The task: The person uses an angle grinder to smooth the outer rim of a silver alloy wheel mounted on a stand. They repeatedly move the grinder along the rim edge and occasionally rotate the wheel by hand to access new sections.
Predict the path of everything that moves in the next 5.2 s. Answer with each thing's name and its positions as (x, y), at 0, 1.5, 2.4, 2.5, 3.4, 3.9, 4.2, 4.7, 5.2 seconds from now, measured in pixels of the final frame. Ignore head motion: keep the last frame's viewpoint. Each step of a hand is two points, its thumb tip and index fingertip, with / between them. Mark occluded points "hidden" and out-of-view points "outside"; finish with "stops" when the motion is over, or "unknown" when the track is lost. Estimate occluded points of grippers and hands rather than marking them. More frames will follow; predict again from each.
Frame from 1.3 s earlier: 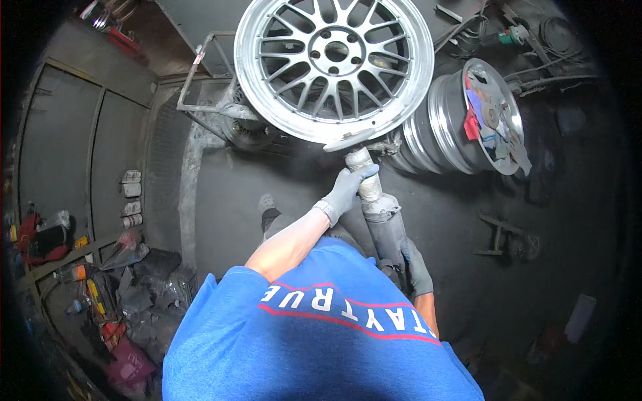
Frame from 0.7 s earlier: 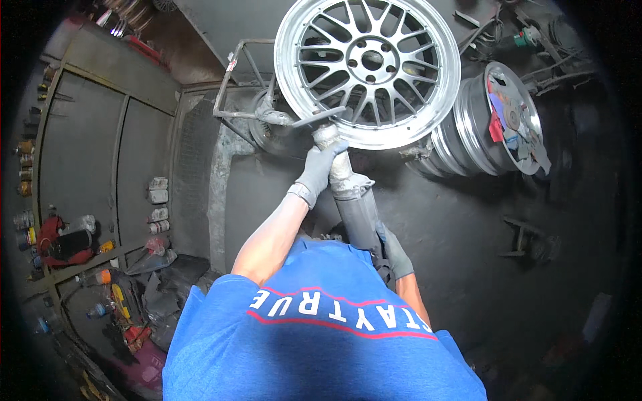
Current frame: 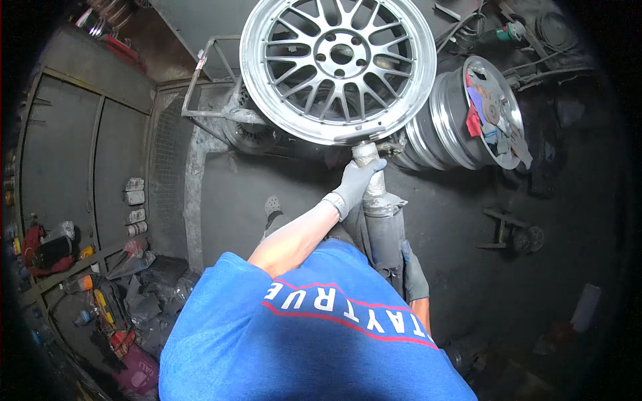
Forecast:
grey angle grinder: (381, 209) (385, 202) (398, 197) (389, 200) (288, 193) (292, 199) (286, 186) (308, 212) (284, 179)
left hand: (383, 161)/(378, 159) (378, 157)/(372, 154) (396, 151)/(390, 149) (388, 153)/(382, 152) (313, 150)/(312, 148) (316, 154)/(317, 152) (304, 137)/(305, 136) (322, 166)/(321, 164) (289, 128)/(291, 125)
right hand: (403, 242)/(386, 244) (412, 231)/(399, 233) (424, 232)/(409, 233) (415, 235)/(399, 235) (291, 242)/(277, 234) (294, 248)/(283, 242) (292, 235)/(285, 229) (319, 259)/(311, 253) (300, 226)/(296, 222)

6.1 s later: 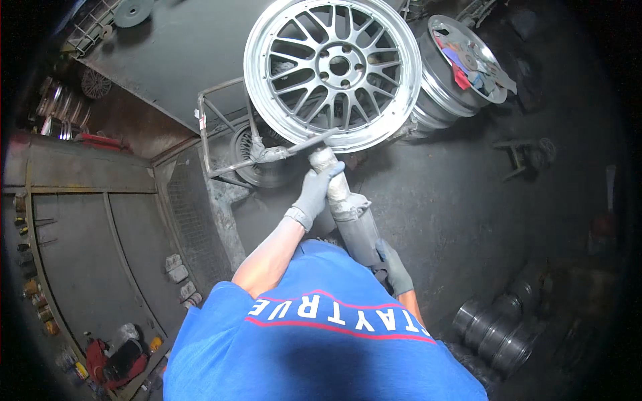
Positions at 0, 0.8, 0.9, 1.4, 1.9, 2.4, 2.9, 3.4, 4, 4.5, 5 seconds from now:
grey angle grinder: (349, 210) (426, 185) (429, 182) (370, 192) (339, 225) (325, 242) (335, 229) (381, 195) (418, 177) (383, 195) (398, 190)
left hand: (341, 165)/(338, 163) (411, 149)/(405, 149) (413, 148)/(407, 148) (341, 159)/(336, 159) (297, 221)/(296, 218) (282, 242)/(281, 239) (297, 221)/(296, 216) (355, 163)/(354, 163) (401, 135)/(397, 136) (373, 149)/(367, 151) (382, 146)/(378, 148)
right hand: (380, 242)/(369, 242) (452, 208)/(441, 209) (455, 202)/(445, 201) (404, 201)/(395, 197) (417, 98)/(419, 99) (399, 47)/(412, 50) (390, 132)/(392, 131) (412, 203)/(402, 206) (452, 206)/(442, 204) (413, 232)/(405, 231) (430, 223)/(422, 219)

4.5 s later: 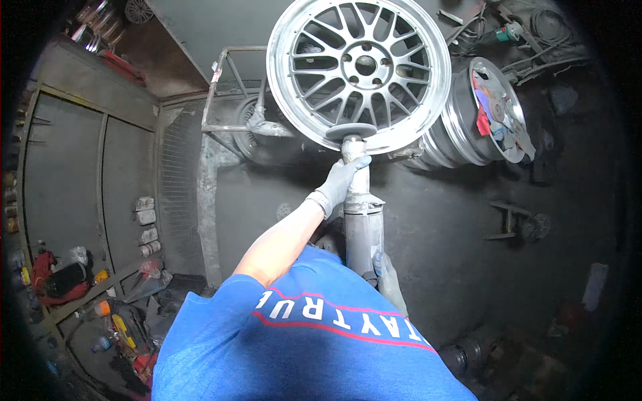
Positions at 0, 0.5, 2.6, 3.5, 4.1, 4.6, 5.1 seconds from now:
grey angle grinder: (362, 208) (380, 208) (375, 201) (381, 209) (399, 207) (385, 210) (334, 193)
left hand: (368, 159)/(363, 160) (379, 159)/(375, 161) (354, 155)/(354, 158) (366, 167)/(364, 166) (394, 164)/(383, 159) (381, 164)/(373, 161) (323, 141)/(322, 141)
right hand: (379, 255)/(372, 252) (400, 252)/(394, 247) (405, 231)/(399, 223) (408, 238)/(400, 230) (425, 237)/(413, 236) (412, 241)/(397, 241) (361, 226)/(358, 218)

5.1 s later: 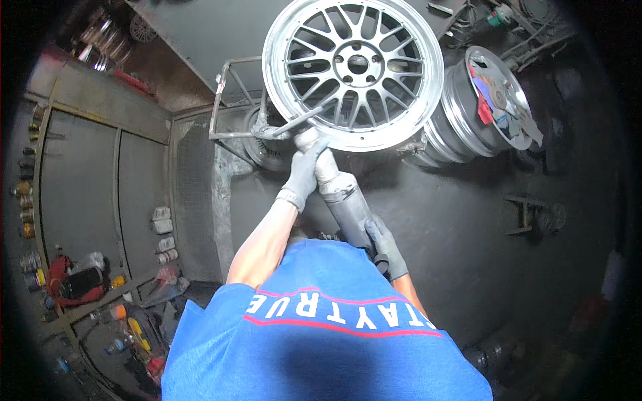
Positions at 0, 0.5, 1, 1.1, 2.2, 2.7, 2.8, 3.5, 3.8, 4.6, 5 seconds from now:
grey angle grinder: (340, 191) (321, 206) (335, 211) (336, 211) (347, 205) (412, 198) (415, 196) (363, 205) (339, 200) (414, 202) (389, 205)
left hand: (325, 140)/(324, 141) (284, 179)/(286, 176) (294, 200)/(294, 194) (295, 198)/(294, 193) (335, 162)/(334, 161) (404, 153)/(402, 154) (406, 151)/(404, 152) (368, 159)/(366, 159) (349, 154)/(347, 153) (404, 156)/(402, 156) (382, 158)/(378, 157)
right hand: (368, 223)/(366, 216) (387, 184)/(387, 182) (421, 52)/(432, 54) (421, 54)/(431, 57) (372, 243)/(373, 228) (438, 241)/(430, 235) (440, 240)/(432, 234) (376, 257)/(374, 248) (351, 253)/(344, 243) (436, 244)/(434, 233) (412, 249)/(408, 241)

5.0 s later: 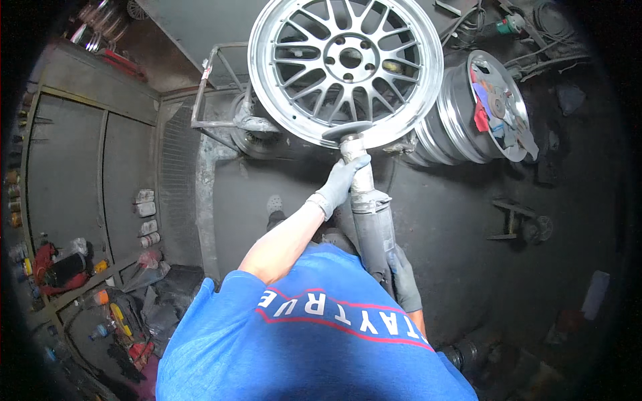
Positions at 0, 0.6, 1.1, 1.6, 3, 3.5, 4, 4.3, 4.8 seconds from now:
grey angle grinder: (370, 206) (349, 201) (388, 207) (338, 195) (356, 203) (374, 218) (335, 199) (354, 206) (371, 211)
left hand: (366, 158)/(363, 155) (346, 151)/(343, 149) (380, 159)/(377, 157) (329, 146)/(326, 142) (342, 158)/(341, 154) (368, 175)/(367, 170) (323, 153)/(320, 147) (345, 160)/(341, 156) (370, 166)/(363, 161)
right hand: (390, 253)/(387, 243) (372, 249)/(365, 239) (408, 252)/(405, 242) (365, 242)/(361, 231) (381, 245)/(378, 232) (393, 257)/(392, 245) (361, 239)/(356, 228) (380, 242)/(372, 233) (394, 250)/(383, 243)

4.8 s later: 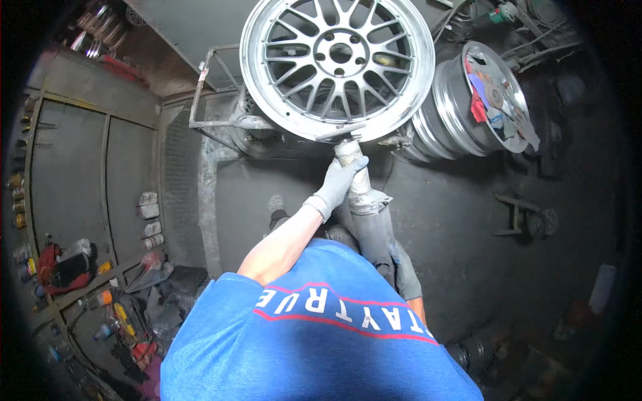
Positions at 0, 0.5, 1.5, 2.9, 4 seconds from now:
grey angle grinder: (368, 206) (347, 194) (366, 201) (381, 193) (389, 191)
left hand: (366, 160)/(359, 155) (339, 145)/(334, 142) (365, 152)/(362, 149) (368, 146)/(362, 143) (370, 149)/(364, 146)
right hand: (393, 245)/(382, 238) (378, 233)/(366, 227) (388, 244)/(380, 236) (412, 228)/(402, 221) (422, 224)/(413, 216)

